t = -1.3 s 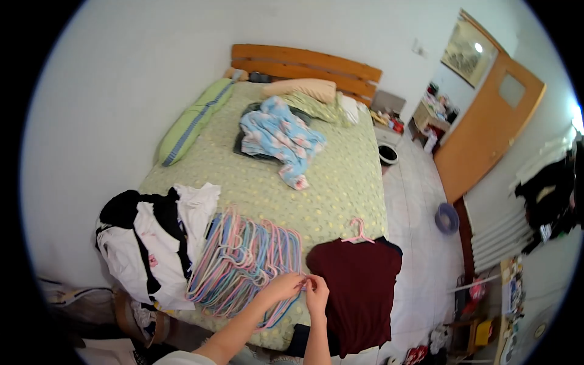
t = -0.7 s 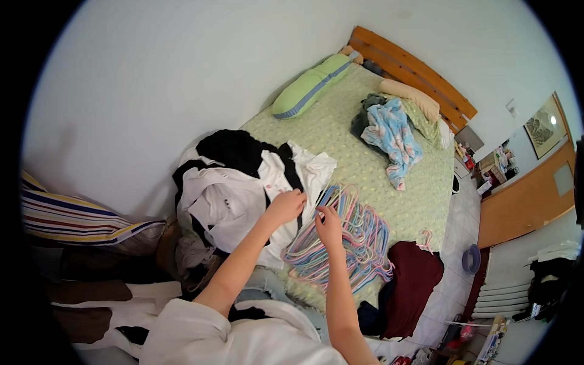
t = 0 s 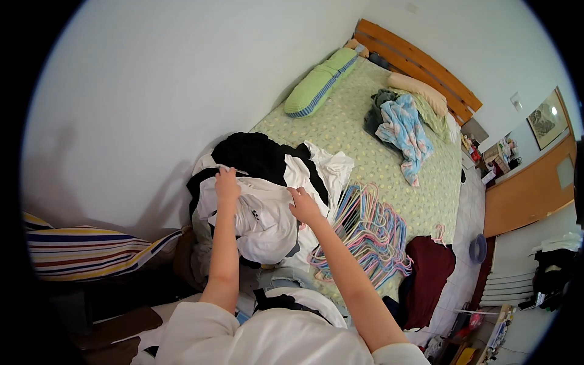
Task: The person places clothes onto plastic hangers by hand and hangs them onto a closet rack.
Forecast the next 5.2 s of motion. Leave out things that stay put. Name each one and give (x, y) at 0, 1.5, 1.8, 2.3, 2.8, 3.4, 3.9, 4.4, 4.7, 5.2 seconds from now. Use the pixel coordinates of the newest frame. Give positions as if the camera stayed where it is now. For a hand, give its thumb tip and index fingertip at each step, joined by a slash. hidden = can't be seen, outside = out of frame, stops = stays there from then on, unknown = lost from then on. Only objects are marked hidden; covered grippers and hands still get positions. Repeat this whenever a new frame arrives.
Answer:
white T-shirt with paw print: (261, 217) (266, 211) (280, 187) (313, 135) (424, 147) (460, 198) (333, 199) (314, 216) stops
left hand: (232, 184)/(233, 174) (227, 178)/(230, 168) (231, 138)/(238, 131) (259, 78)/(271, 66) (367, 46)/(390, 32) (385, 40)/(419, 36) (294, 138)/(288, 142) (303, 197)/(297, 201) (295, 210)/(287, 206) (296, 208)/(301, 209)
right hand: (291, 206)/(289, 189) (306, 192)/(310, 184) (332, 155)/(337, 151) (406, 102)/(408, 101) (534, 94)/(536, 93) (570, 139)/(570, 127) (411, 204)/(405, 197) (359, 243)/(355, 235) (361, 246)/(365, 230) (366, 245)/(365, 240)

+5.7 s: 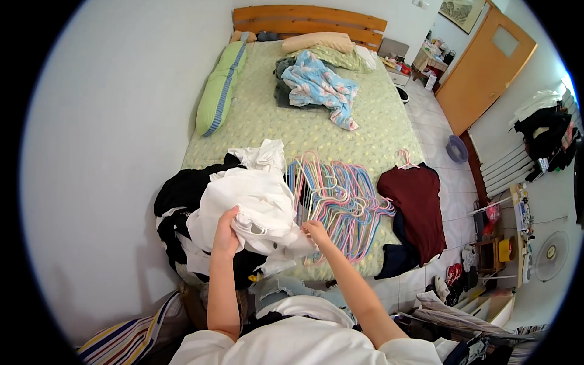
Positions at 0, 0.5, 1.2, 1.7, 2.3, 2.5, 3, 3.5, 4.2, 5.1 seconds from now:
white T-shirt with paw print: (254, 212) (253, 204) (242, 205) (258, 217) (273, 221) (273, 223) (280, 226) (270, 208) (285, 219) (291, 203)
white plastic hanger: hidden hidden (312, 196) (341, 155) (353, 196) (344, 189) (334, 190) (326, 190) (315, 175) (275, 182)
left hand: (235, 209)/(242, 204) (263, 211)/(270, 198) (240, 209)/(248, 198) (242, 199)/(251, 185) (241, 176)/(245, 163) (240, 179)/(240, 179) (308, 179)/(305, 175) (356, 190)/(344, 179) (298, 155)/(293, 163) (250, 168)/(247, 181)
right hand: (303, 223)/(301, 229) (307, 216)/(305, 211) (293, 205)/(295, 202) (352, 179)/(347, 180) (395, 193)/(399, 195) (385, 190)/(389, 190) (366, 193)/(370, 192) (354, 192)/(356, 195) (312, 210)/(310, 193) (353, 180)/(360, 177)

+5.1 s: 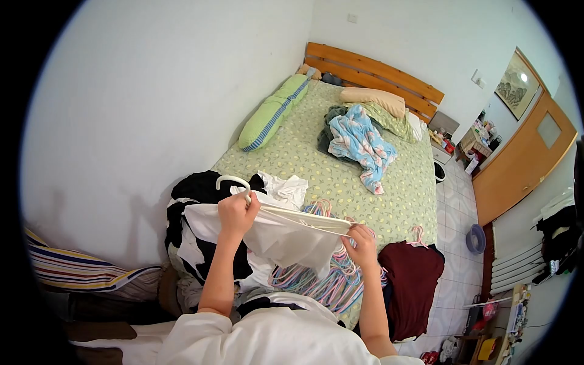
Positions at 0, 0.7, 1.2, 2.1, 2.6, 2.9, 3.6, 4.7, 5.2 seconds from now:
white T-shirt with paw print: (278, 235) (277, 234) (292, 234) (302, 229) (295, 235) (317, 239) (408, 306) (445, 315) (411, 286)
white plastic hanger: (272, 214) (281, 216) (282, 211) (323, 191) (326, 192) (372, 193) (501, 313) (487, 291) (438, 246)
left hand: (255, 194)/(249, 203) (282, 207)/(276, 208) (269, 196)/(263, 206) (248, 207)/(247, 197) (223, 203)/(224, 195) (256, 206)/(253, 198) (409, 328)/(428, 332) (454, 295)/(455, 288) (415, 248)/(412, 246)
right hand: (342, 238)/(349, 237) (291, 241)/(295, 237) (327, 222)/(330, 211) (350, 203)/(358, 200) (365, 220)/(373, 215) (410, 219)/(417, 217) (521, 316)/(524, 313) (503, 297)/(508, 292) (456, 254)/(458, 252)

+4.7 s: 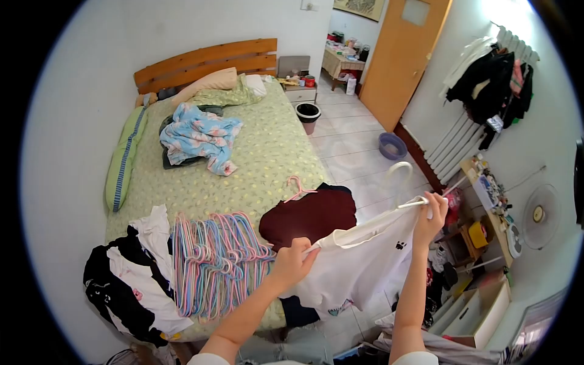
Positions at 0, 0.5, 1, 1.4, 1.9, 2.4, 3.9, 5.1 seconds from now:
white T-shirt with paw print: (356, 265) (314, 244) (316, 249) (316, 250) (322, 245) stops
white plastic hanger: (388, 212) (312, 187) (303, 192) stops
black top with silver chain: (114, 297) (114, 297) (114, 297) (114, 297) (114, 297) (114, 297) (120, 312) (94, 302)
left hand: (316, 251)/(305, 243) (279, 206)/(274, 206) (278, 208)/(276, 206) (278, 208)/(278, 206) (270, 232)/(270, 227) (178, 273)/(178, 266) (97, 306)/(90, 298) unknown
right hand: (424, 205)/(427, 194) (338, 183)/(339, 179) (326, 187)/(327, 186) (323, 191)/(322, 189) (286, 223)/(283, 216) (179, 272)/(175, 269) (104, 305)/(98, 298) (70, 281)/(66, 276)

